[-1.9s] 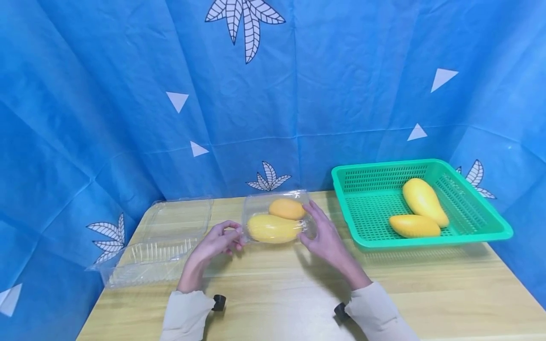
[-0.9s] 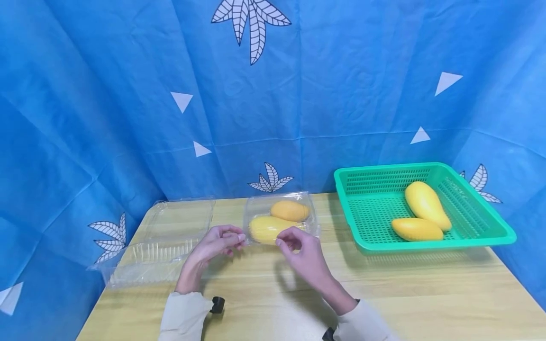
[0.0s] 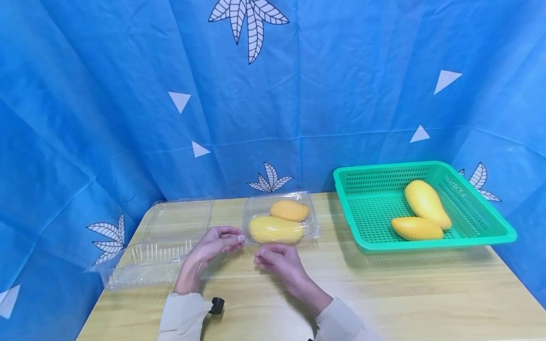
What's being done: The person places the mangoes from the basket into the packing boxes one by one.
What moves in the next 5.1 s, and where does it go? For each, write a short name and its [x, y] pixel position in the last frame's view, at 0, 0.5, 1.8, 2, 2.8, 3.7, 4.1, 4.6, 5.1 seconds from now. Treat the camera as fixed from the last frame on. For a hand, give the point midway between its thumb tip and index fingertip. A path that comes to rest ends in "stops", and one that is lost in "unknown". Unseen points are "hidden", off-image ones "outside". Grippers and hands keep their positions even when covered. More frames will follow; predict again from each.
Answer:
right hand: [254, 254] [248, 250] [243, 245] [243, 245] [245, 248] [257, 253] [268, 242] [290, 214] [306, 204]

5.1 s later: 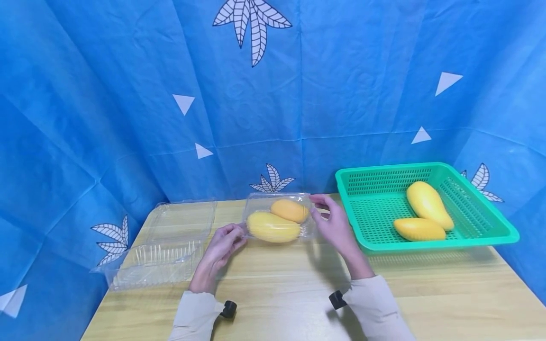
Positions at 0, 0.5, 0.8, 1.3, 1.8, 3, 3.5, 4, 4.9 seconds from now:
left hand: [238, 236] [237, 234] [238, 233] [240, 232] [241, 233] [278, 246] [286, 240] [291, 239] [303, 233]
right hand: [309, 205] [314, 209] [313, 212] [311, 214] [312, 218] stops

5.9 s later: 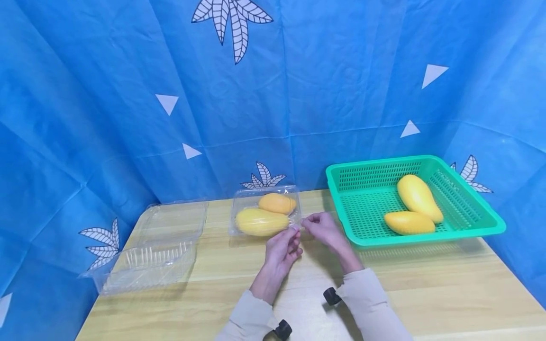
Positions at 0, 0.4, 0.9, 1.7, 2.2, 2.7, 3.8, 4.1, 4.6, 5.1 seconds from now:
empty open clear plastic box: [154, 248] [154, 248] [154, 248] [154, 248] [154, 248] [154, 248] [154, 248] [160, 250] [158, 258] [156, 268]
left hand: [295, 229] [294, 229] [295, 230] [282, 243] [222, 222] [178, 211] [124, 233] [115, 245] [109, 263] [101, 285]
right hand: [300, 225] [299, 226] [299, 225] [299, 215] [296, 215] [296, 215] [295, 214] stops

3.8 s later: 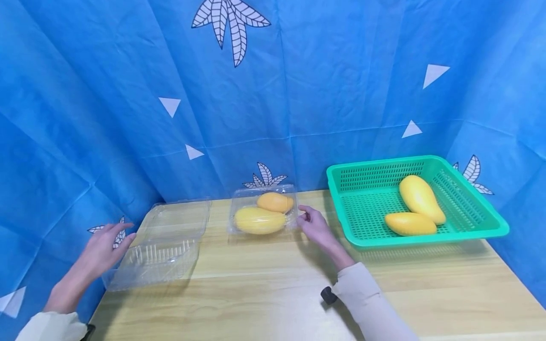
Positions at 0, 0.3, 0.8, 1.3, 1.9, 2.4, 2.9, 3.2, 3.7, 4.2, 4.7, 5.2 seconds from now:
clear plastic box with two mangoes: [264, 210] [263, 211] [263, 211] [260, 211] [257, 210] [254, 207] [244, 205] [236, 206] [222, 207] [202, 209] [185, 211] [180, 213]
empty open clear plastic box: [162, 246] [164, 248] [162, 256] [160, 265] [161, 272] [156, 281] [154, 283] [151, 287] [153, 288] [156, 289] [156, 291] [161, 292]
left hand: [129, 231] [121, 243] [116, 260] [108, 281] [107, 284] [101, 303] [95, 303] [94, 309] [95, 317] [95, 320] [97, 327] [102, 325]
right hand: [296, 214] [295, 214] [294, 213] [292, 212] [289, 211] [284, 211] [273, 210] [265, 211] [250, 211] [228, 212] [212, 215] [209, 215]

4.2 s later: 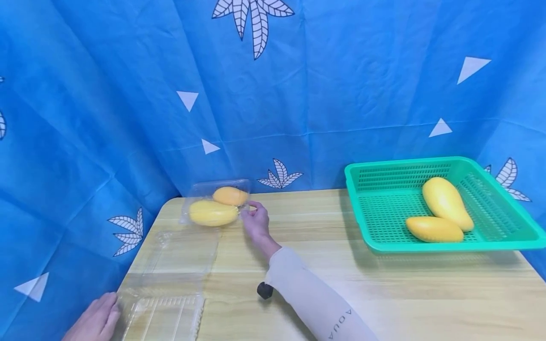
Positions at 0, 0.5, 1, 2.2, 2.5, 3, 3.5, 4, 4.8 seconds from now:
clear plastic box with two mangoes: [217, 204] [201, 204] [196, 206] stops
empty open clear plastic box: [171, 279] [171, 282] [176, 283] [204, 286] [213, 287] [243, 285] [262, 274] [273, 254] [278, 239]
left hand: [113, 306] [116, 312] [120, 311] [145, 310] [158, 309] [187, 305] [214, 289] [229, 266] [238, 247]
right hand: [242, 208] [226, 209] [223, 210] [251, 210] [259, 211] [292, 199] [311, 192] [326, 191] [371, 179]

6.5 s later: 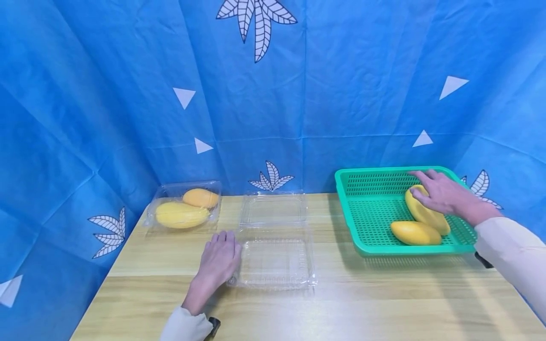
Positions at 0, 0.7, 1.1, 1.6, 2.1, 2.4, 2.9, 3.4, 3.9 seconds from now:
large yellow mango: [427, 210] [427, 210] [425, 210] [425, 211] [430, 208] [435, 202] [441, 192] [451, 187] [452, 181]
right hand: [407, 182] [416, 189] [418, 195] [414, 199] [418, 197] [425, 189] [430, 178] [442, 169] [446, 166]

